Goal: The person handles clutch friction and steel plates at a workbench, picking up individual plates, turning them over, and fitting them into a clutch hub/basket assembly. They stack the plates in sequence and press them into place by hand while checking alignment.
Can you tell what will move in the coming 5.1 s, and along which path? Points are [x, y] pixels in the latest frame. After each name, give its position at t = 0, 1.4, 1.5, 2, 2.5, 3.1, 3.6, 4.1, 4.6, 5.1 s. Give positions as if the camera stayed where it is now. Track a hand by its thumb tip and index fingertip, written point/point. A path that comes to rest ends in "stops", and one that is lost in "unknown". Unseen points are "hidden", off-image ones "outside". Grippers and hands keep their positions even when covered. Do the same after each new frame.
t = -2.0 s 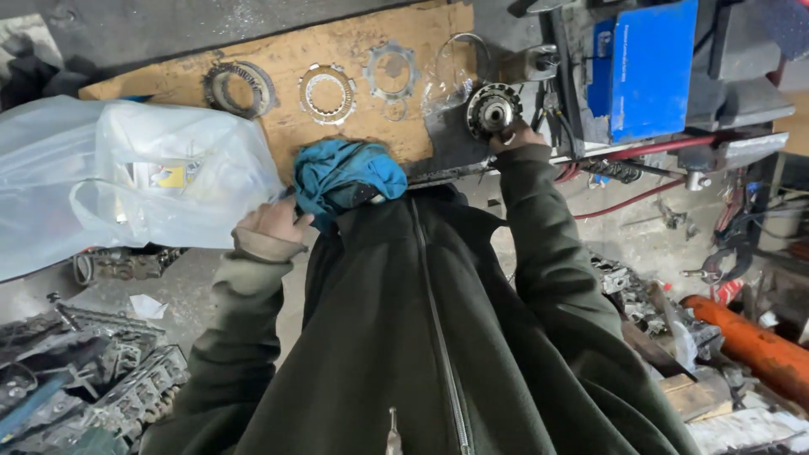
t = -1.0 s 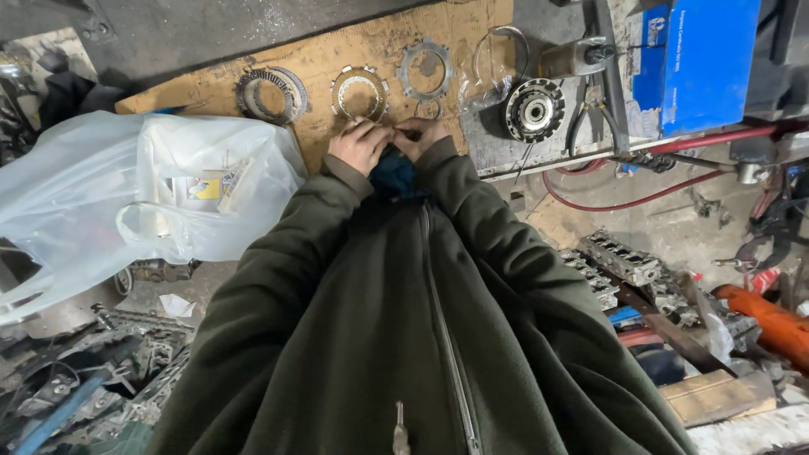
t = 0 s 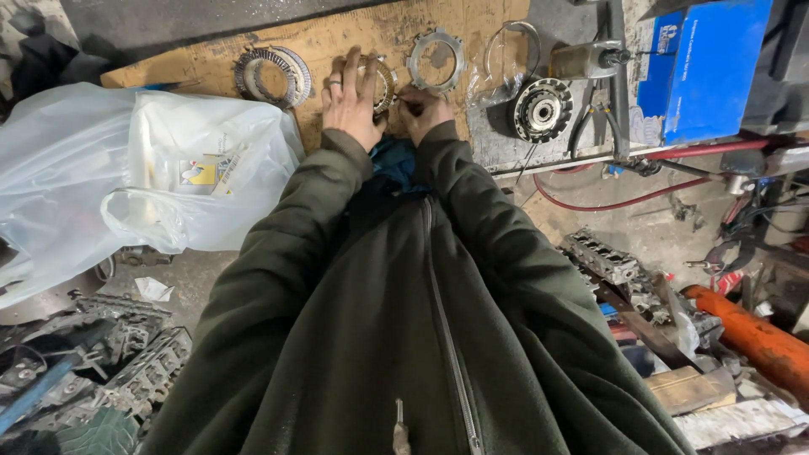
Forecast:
left hand: [383, 119]/[370, 54] [452, 167]/[459, 147] [479, 171]/[485, 149] [508, 168]/[515, 138] [511, 169]/[515, 149] [517, 157]/[512, 149] [425, 141]/[428, 139] [387, 120]/[345, 71] stops
right hand: [401, 106]/[403, 96] [538, 150]/[542, 142] [535, 148]/[537, 141] [534, 157]/[537, 148] [532, 157]/[533, 148] [515, 153]/[519, 145] [436, 147]/[433, 139] [399, 70]/[401, 64] [391, 60]/[390, 55] [393, 66]/[389, 52]

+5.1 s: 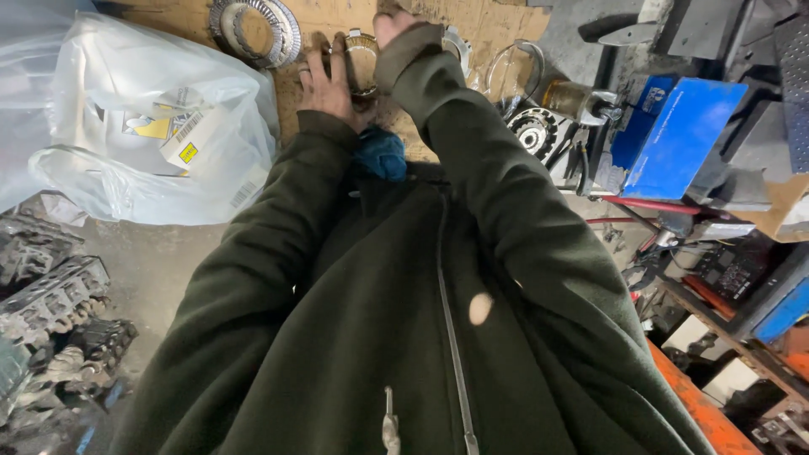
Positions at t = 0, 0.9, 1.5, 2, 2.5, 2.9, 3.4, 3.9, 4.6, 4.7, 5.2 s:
silver steel clutch plate with outer tabs: [450, 53] [441, 57] [435, 59] [432, 86] [493, 227] [502, 261] [487, 245] [487, 179] [411, 269] [397, 267] [413, 258]
blue rag: [379, 154] [379, 154] [379, 154] [379, 154] [379, 154] [379, 154] [379, 154] [342, 166] [360, 244] [373, 250] [293, 279]
left hand: [373, 109]/[335, 34] [374, 107]/[337, 33] [368, 108]/[328, 33] [371, 117]/[349, 69] [435, 214]/[455, 205] [438, 247]/[458, 234] [425, 242]/[453, 224] [346, 199]/[327, 187] [317, 266]/[328, 266] [339, 288]/[349, 271] [290, 297]/[275, 268]
right hand: [386, 47]/[384, 30] [387, 38]/[385, 32] [423, 91]/[434, 66] [427, 109]/[437, 89] [525, 210]/[502, 205] [539, 240]/[512, 233] [524, 216]/[498, 212] [518, 183]/[502, 176] [438, 234]/[427, 235] [427, 234]/[417, 235] [447, 233]/[435, 234]

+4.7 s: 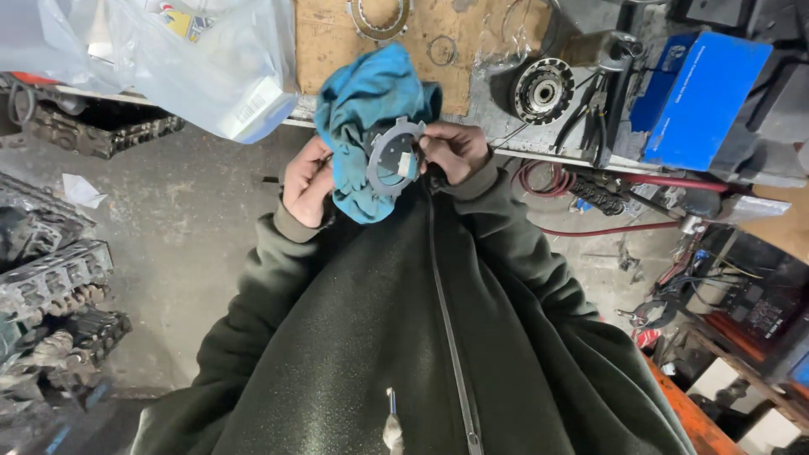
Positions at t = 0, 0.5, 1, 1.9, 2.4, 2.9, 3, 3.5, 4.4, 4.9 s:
silver steel clutch plate with outer tabs: [394, 157] [414, 141] [429, 155] [411, 218] [406, 193] [422, 205] [414, 205] [425, 214] [436, 170] [390, 164]
blue rag: [372, 126] [290, 136] [278, 194] [375, 198] [377, 213] [397, 186] [394, 210] [409, 211] [422, 179] [381, 167]
left hand: [332, 161]/[344, 148] [281, 149]/[270, 123] [218, 219]/[228, 216] [382, 238]/[387, 231] [386, 233]/[390, 226] [392, 222]/[392, 227] [387, 217]/[386, 224] [402, 237]/[405, 223] [419, 222]/[401, 169] [372, 184]/[382, 180]
right hand: [428, 141]/[418, 142] [448, 135]/[436, 136] [467, 151]/[462, 148] [449, 211]/[435, 207] [421, 201]/[421, 191] [448, 225]/[441, 207] [440, 231]/[431, 218] [426, 229]/[428, 225] [462, 175]/[452, 180] [397, 196]/[429, 155]

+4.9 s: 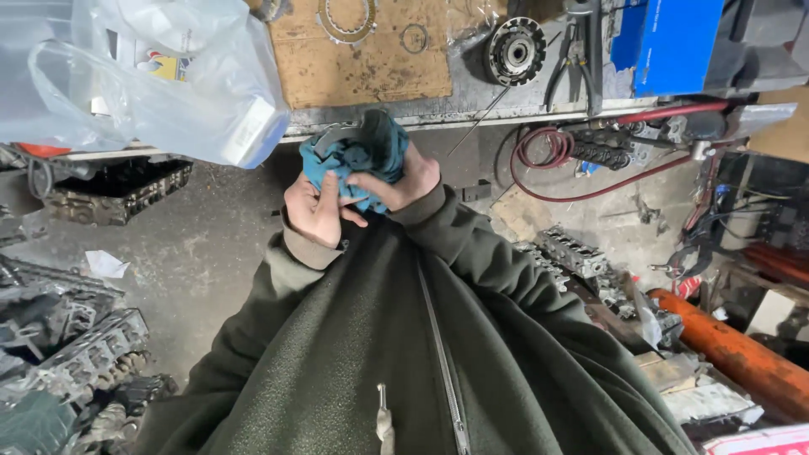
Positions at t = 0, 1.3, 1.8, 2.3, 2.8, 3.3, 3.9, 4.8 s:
silver steel clutch plate with outer tabs: [344, 148] [360, 154] [413, 37] [416, 80] stops
blue rag: [354, 159] [329, 169] [326, 124] [326, 131] [273, 126] stops
round metal clutch hub: [517, 52] [517, 52] [517, 52] [517, 52] [519, 58] [518, 49] [517, 49] [526, 65]
left hand: [328, 169]/[340, 165] [299, 165]/[302, 162] [278, 131]/[273, 95] [353, 138]/[340, 113] [448, 107]/[447, 97] [421, 126]/[426, 115] [421, 116]/[420, 112] [447, 116]/[447, 102]
right hand: [354, 176]/[377, 130] [398, 148]/[396, 154] [436, 38]/[427, 58] [473, 94]/[478, 96] [484, 84]/[502, 99] [493, 81]/[501, 95] [500, 88]/[508, 96] [452, 118]/[446, 122]

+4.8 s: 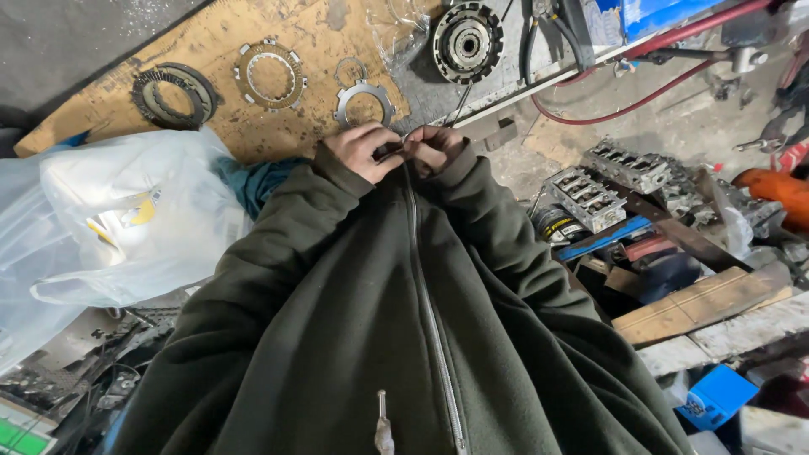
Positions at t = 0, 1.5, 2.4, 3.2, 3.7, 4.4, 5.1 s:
brass-colored friction plate: [269, 76] [269, 76] [269, 76] [282, 90] [285, 98] [298, 93] [293, 98]
left hand: [404, 155]/[398, 141] [287, 125]/[280, 120] [282, 114]/[274, 112] [288, 113]/[269, 102] [278, 121]/[264, 103] [275, 122]/[264, 107] [278, 122]/[266, 110]
right hand: [412, 142]/[409, 146] [474, 98]/[471, 85] [460, 89]/[460, 78] [264, 82]/[260, 73] [257, 76]/[253, 70] [260, 72]/[255, 65] [270, 80]/[259, 73]

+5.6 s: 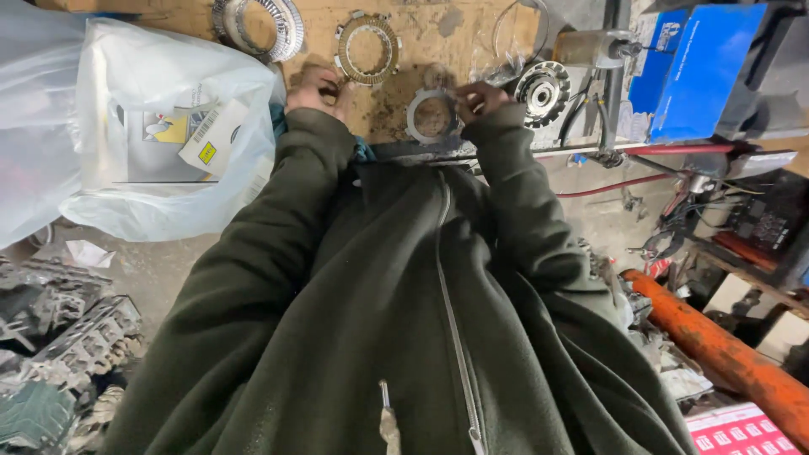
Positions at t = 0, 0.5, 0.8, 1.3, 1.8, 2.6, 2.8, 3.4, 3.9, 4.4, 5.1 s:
silver steel clutch plate with outer tabs: [434, 116] [433, 119] [427, 125] [429, 129] [430, 133] [436, 134] [434, 133] stops
left hand: [352, 83]/[332, 76] [396, 126]/[392, 110] [402, 127]/[397, 117] [362, 99]/[353, 96] [366, 95]/[356, 94] [367, 99]/[354, 95] [364, 95]/[351, 92] [364, 98]/[354, 96] [361, 99]/[353, 97] [363, 97]/[352, 94] [356, 93]/[352, 96]
right hand: [453, 102]/[455, 89] [448, 125]/[462, 117] [447, 133]/[459, 127] [444, 136]/[457, 134] [443, 141]/[456, 138] [449, 140]/[459, 137] [448, 139]/[459, 135] [450, 139]/[460, 125] stops

